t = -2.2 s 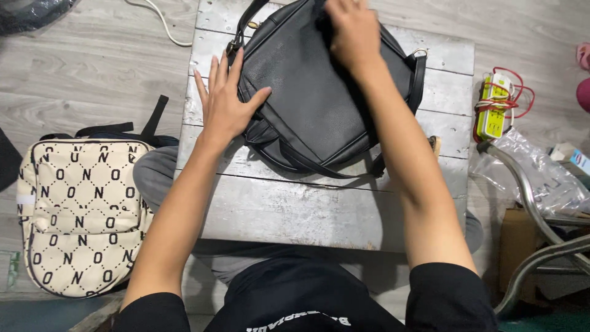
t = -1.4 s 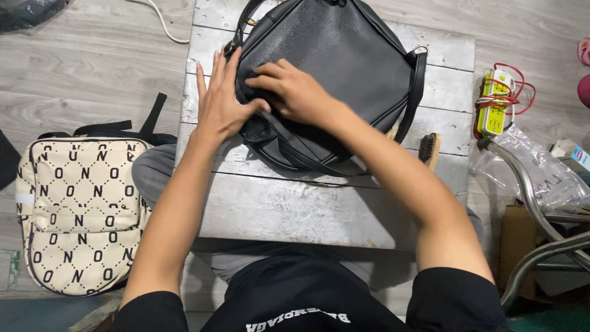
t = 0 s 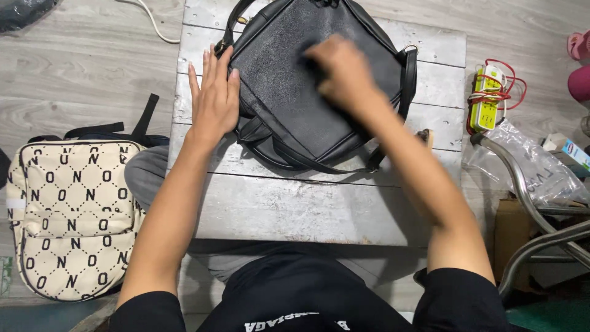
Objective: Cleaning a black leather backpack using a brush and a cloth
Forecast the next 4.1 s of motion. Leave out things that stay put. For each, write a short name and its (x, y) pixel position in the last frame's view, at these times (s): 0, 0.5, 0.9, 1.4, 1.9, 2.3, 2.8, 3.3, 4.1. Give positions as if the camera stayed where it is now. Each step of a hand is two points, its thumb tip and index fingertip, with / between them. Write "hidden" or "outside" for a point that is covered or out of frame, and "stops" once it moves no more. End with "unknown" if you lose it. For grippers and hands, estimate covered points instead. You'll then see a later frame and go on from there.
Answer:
dark cloth: (313, 63) (336, 66) (325, 84) (299, 128) (316, 146) (287, 159) (367, 86) (326, 97) (363, 107)
right hand: (331, 81)/(308, 54) (349, 77)/(334, 49) (340, 96)/(316, 75) (312, 133)/(289, 121) (337, 143)/(307, 143) (317, 170)/(280, 162) (381, 85)/(375, 69) (334, 102)/(322, 86) (362, 99)/(353, 79)

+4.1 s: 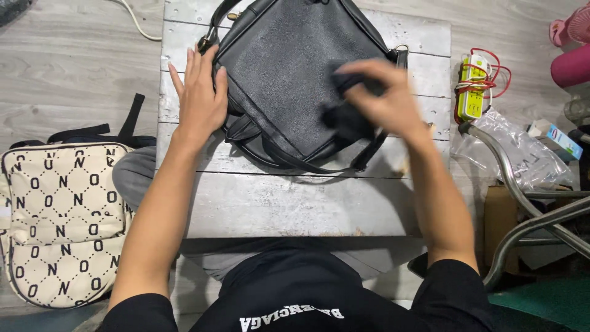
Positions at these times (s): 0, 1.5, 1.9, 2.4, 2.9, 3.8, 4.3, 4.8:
black leather backpack: (302, 79) (305, 81) (302, 81) (268, 79) (259, 69) (259, 70) (263, 70) (265, 69)
dark cloth: (350, 101) (434, 73) stops
wooden brush: hidden (415, 150) (372, 151) (380, 82) (376, 46) (372, 82) (364, 121) (332, 86)
left hand: (222, 73)/(217, 49) (295, 126)/(277, 123) (282, 120)/(254, 115) (279, 122)/(265, 121) (313, 118)/(290, 100) (282, 128)/(304, 107) (296, 117)/(290, 94) (288, 117)/(306, 95)
right hand: (349, 93)/(339, 74) (404, 162)/(406, 164) (346, 175)/(356, 180) (347, 100)/(350, 119) (337, 63)/(352, 41) (341, 113)/(358, 108) (323, 134)/(332, 123) (317, 106)/(320, 106)

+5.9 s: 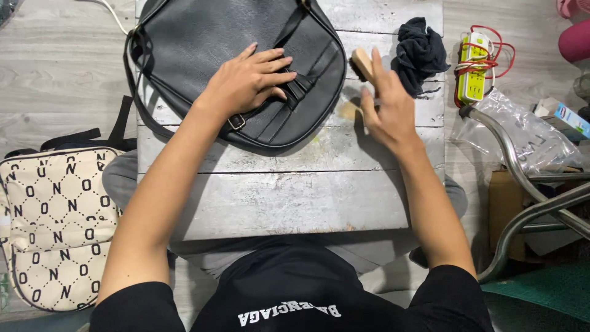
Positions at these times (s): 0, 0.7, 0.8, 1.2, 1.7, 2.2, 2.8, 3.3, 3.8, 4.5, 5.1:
wooden brush: (366, 70) (337, 76) (328, 85) (341, 62) (325, 98) (328, 96) (314, 116) (288, 147) (310, 127) (331, 90) (326, 93)
right hand: (365, 86)/(376, 50) (341, 91)/(334, 68) (338, 101)/(329, 79) (347, 85)/(346, 59) (333, 117)/(328, 95) (336, 114)/(330, 94) (322, 136)/(311, 119) (303, 159)/(290, 143) (330, 139)/(311, 129) (341, 110)/(329, 94) (333, 109)/(327, 91)

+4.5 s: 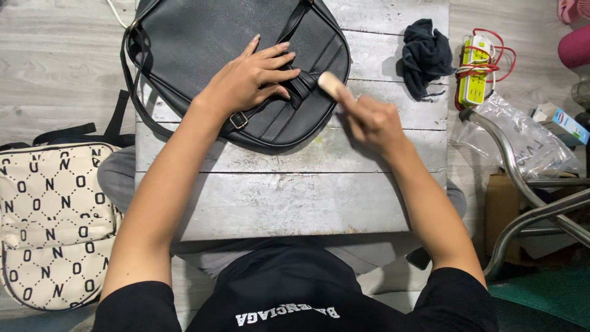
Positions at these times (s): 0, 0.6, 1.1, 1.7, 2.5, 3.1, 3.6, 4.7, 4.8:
dark cloth: (427, 55) (427, 55) (427, 55) (427, 55) (348, 56) (312, 107) (316, 73) (308, 81) (290, 117)
wooden brush: (336, 89) (331, 93) (315, 123) (386, 76) (388, 80) stops
right hand: (344, 110)/(333, 94) (337, 109)/(331, 91) (333, 136)/(321, 125) (392, 82)/(400, 86) (353, 50)/(356, 30) (321, 94)/(325, 85) (327, 68)/(342, 45) (327, 84)/(335, 66) (309, 121)/(310, 100)

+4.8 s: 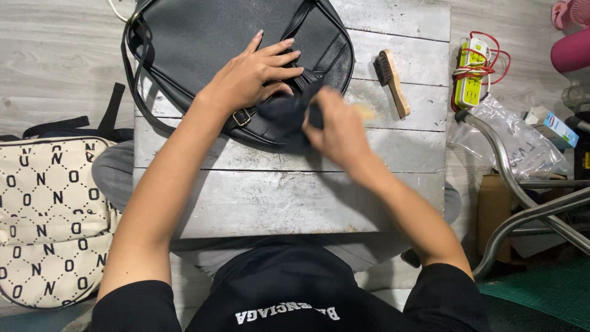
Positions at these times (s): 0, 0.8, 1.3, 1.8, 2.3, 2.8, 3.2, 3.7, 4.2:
black leather backpack: (244, 56) (244, 56) (244, 56) (244, 56) (244, 56) (244, 56) (247, 50) (240, 46) (238, 39)
dark cloth: (291, 115) (255, 141) (288, 155) (460, 52) (413, 58) (422, 57) stops
wooden brush: (393, 83) (393, 83) (393, 83) (393, 83) (393, 83) (400, 99) (373, 82) (378, 59) (384, 56)
left hand: (290, 93)/(299, 72) (289, 94)/(298, 72) (289, 96)/(298, 74) (290, 94)/(299, 73) (329, 126)/(336, 92) (331, 124)/(334, 87) (332, 117)/(325, 88) (323, 104)/(323, 92) (317, 96)/(320, 82)
right hand: (310, 120)/(311, 99) (269, 146)/(262, 127) (291, 150)/(292, 140) (467, 64)/(475, 53) (422, 61)/(451, 35) (375, 109)/(408, 101) (380, 101)/(388, 104) (388, 80)/(377, 74) (393, 80)/(383, 71)

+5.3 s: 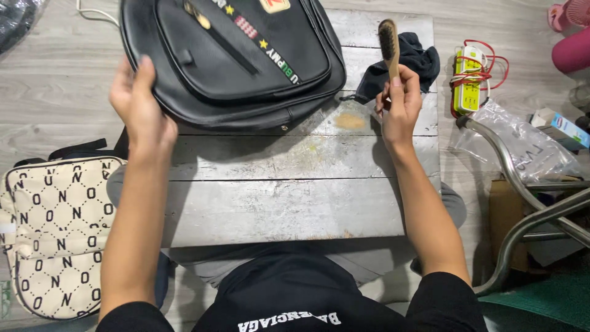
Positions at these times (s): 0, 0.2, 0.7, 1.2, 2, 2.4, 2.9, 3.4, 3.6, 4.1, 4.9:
black leather backpack: (230, 46) (249, 65) (262, 86) (270, 90) stops
wooden brush: (392, 55) (381, 59) (353, 66) (353, 65) (355, 67) (311, 96) (282, 119) (273, 132) (290, 119) (298, 108) (266, 143)
left hand: (146, 63)/(138, 50) (191, 106)/(166, 94) (227, 158)/(194, 141) (202, 140)/(186, 129) (270, 86)/(255, 48) (218, 77)/(219, 54) (214, 84)/(219, 67) stops
right hand: (396, 79)/(391, 69) (397, 77)/(385, 66) (370, 84)/(363, 70) (368, 86)/(365, 70) (370, 82)/(372, 60) (338, 109)/(328, 89) (320, 132)/(305, 113) (311, 138)/(298, 125) (329, 132)/(315, 112) (340, 119)/(327, 111) (303, 151)/(290, 138)

